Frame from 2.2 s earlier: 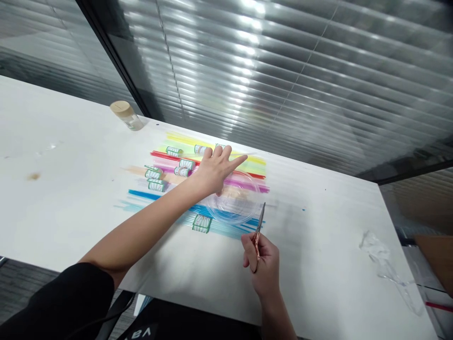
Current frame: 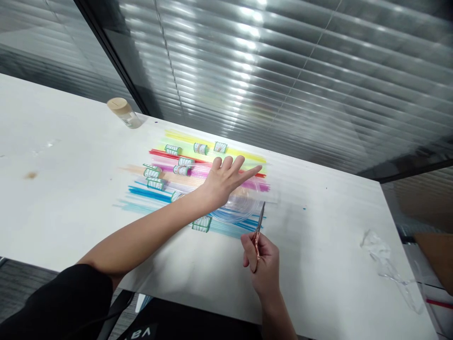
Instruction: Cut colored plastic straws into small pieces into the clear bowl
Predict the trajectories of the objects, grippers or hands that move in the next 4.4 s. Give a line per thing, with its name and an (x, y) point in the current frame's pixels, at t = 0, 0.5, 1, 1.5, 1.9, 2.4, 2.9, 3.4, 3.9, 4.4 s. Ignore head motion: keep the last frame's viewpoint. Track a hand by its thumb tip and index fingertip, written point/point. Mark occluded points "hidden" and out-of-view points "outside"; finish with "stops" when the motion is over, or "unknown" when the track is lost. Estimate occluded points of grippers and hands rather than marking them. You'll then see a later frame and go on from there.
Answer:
rose-gold scissors: (257, 236) (257, 236) (257, 237) (257, 237) (257, 237) (257, 237) (254, 235) (250, 234) (243, 232) (247, 229)
translucent pale plastic straws: hidden (234, 160) (228, 159) (226, 158) (226, 157) (226, 159) (204, 173) (199, 188) (196, 182) hidden
left hand: (221, 183)/(260, 167) (229, 185)/(236, 173) (225, 179)/(224, 180) (223, 176)/(222, 180) (224, 173)/(222, 178) (225, 171)/(230, 176) (198, 176)/(200, 180) (189, 191)/(196, 189) (192, 190)/(197, 183) (220, 184)/(242, 148)
right hand: (242, 235)/(242, 249) (243, 235)/(243, 250) (242, 236)/(242, 250) (242, 236)/(242, 250) (243, 237)/(243, 251) (243, 235)/(243, 251) (238, 235)/(240, 245) (232, 241)/(236, 237) (234, 244)/(230, 238) (239, 239)/(236, 236)

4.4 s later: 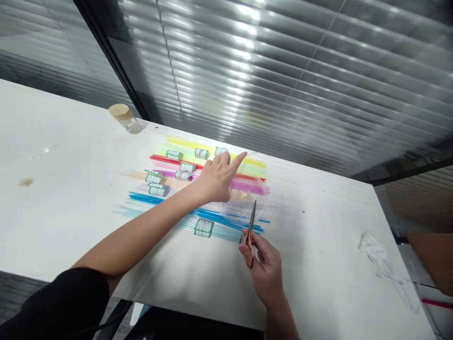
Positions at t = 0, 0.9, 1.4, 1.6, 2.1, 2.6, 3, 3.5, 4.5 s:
translucent pale plastic straws: hidden hidden hidden hidden hidden (228, 178) (224, 195) (224, 191) (222, 199)
left hand: (223, 188)/(244, 153) (228, 189)/(253, 158) (226, 191)/(255, 161) (227, 190)/(257, 162) (226, 191)/(256, 162) (240, 183)/(233, 167) (246, 205)/(229, 212) (248, 200)/(225, 206) (222, 199)/(213, 213)
right hand: (242, 244)/(239, 240) (243, 244)/(240, 238) (243, 243)/(241, 235) (243, 243)/(241, 233) (244, 243)/(241, 236) (246, 245)/(246, 234) (242, 251)/(245, 242) (243, 244)/(246, 233) (252, 246)/(250, 239)

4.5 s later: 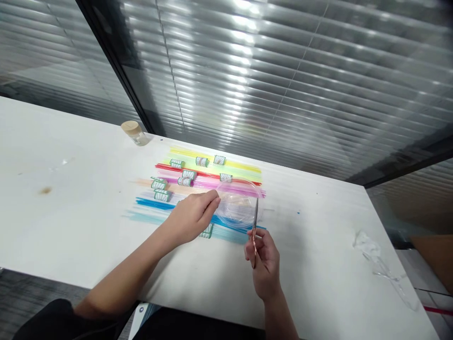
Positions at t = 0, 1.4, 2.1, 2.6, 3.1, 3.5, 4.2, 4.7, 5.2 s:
rose-gold scissors: (254, 232) (248, 237) (247, 233) (246, 232) (245, 233) (245, 233) (245, 235) (244, 235) (258, 233)
translucent pale plastic straws: (220, 199) (220, 208) (220, 208) (219, 208) (219, 208) (219, 208) (219, 209) (218, 209) (222, 194)
left hand: (220, 199)/(213, 212) (219, 209)/(215, 215) (218, 212)/(218, 218) (217, 212)/(216, 219) (216, 211)/(216, 218) (215, 212)/(214, 219) (215, 213)/(213, 221) (214, 213)/(211, 221) (230, 203)/(218, 194)
right hand: (248, 241)/(247, 236) (240, 245)/(241, 243) (242, 240)/(240, 241) (241, 240)/(240, 241) (240, 240)/(238, 242) (241, 241)/(239, 243) (240, 243)/(239, 246) (238, 243)/(239, 247) (250, 240)/(249, 242)

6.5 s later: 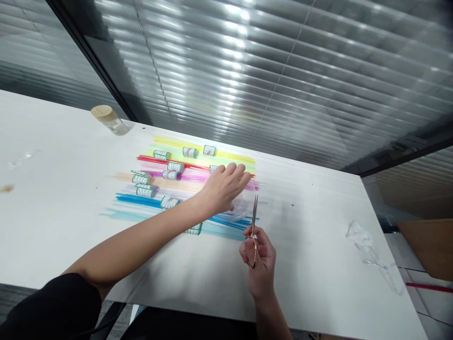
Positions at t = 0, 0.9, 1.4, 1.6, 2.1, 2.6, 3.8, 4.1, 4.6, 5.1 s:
rose-gold scissors: (253, 231) (252, 231) (252, 231) (252, 232) (251, 232) (249, 231) (243, 229) (247, 230) (237, 231) (237, 231)
translucent pale plastic straws: hidden hidden hidden hidden (224, 178) (209, 181) (197, 185) (199, 188) stops
left hand: (232, 202)/(242, 181) (224, 201)/(233, 192) (225, 193)/(229, 189) (225, 185)/(220, 188) (217, 180)/(221, 182) (213, 186)/(208, 178) (188, 189)/(192, 186) (190, 191)/(195, 186) (192, 196)/(197, 193) (191, 193)/(196, 191)
right hand: (248, 236)/(244, 237) (246, 237)/(243, 238) (246, 236)/(243, 238) (245, 237)/(243, 239) (244, 236)/(242, 238) (242, 235)/(240, 237) (236, 235)/(234, 229) (235, 237)/(239, 233) (230, 238)/(237, 238) (232, 238)/(236, 236)

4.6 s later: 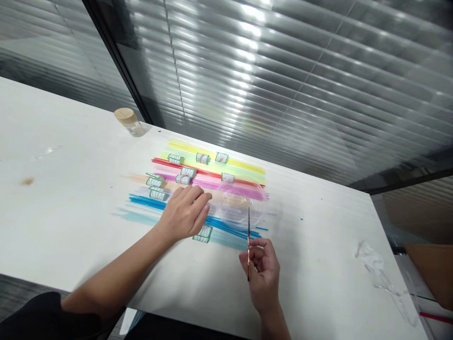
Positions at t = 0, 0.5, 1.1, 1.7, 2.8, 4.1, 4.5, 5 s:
translucent pale plastic straws: (214, 196) (215, 196) (223, 207) (226, 211) stops
left hand: (207, 203)/(211, 200) (207, 200)/(211, 198) (217, 209)/(219, 205) (219, 215)/(222, 212) stops
right hand: (243, 249)/(249, 249) (244, 249)/(248, 248) (241, 255)/(237, 245) (242, 253)/(235, 246) stops

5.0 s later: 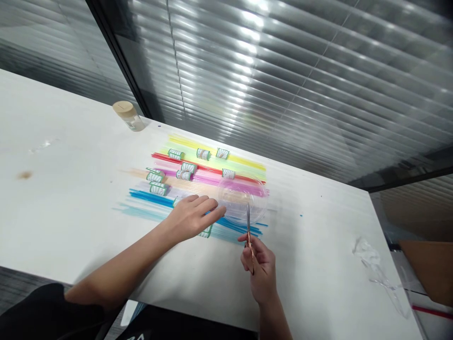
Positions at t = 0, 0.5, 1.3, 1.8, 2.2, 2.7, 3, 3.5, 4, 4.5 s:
translucent pale plastic straws: (228, 208) (227, 206) (231, 212) (230, 210) (233, 214) (233, 214) (233, 212) (233, 213) stops
left hand: (217, 210)/(222, 209) (217, 207)/(222, 206) (218, 215)/(227, 213) (219, 213)/(225, 210) (221, 216)/(229, 214) (221, 217)/(229, 214) (221, 215)/(228, 213) (222, 216)/(228, 214) (224, 220)/(230, 217) (224, 219)/(231, 217)
right hand: (243, 246)/(237, 244) (242, 249)/(234, 245) (241, 246)/(235, 246) (241, 245)/(236, 245) (241, 249)/(234, 249) stops

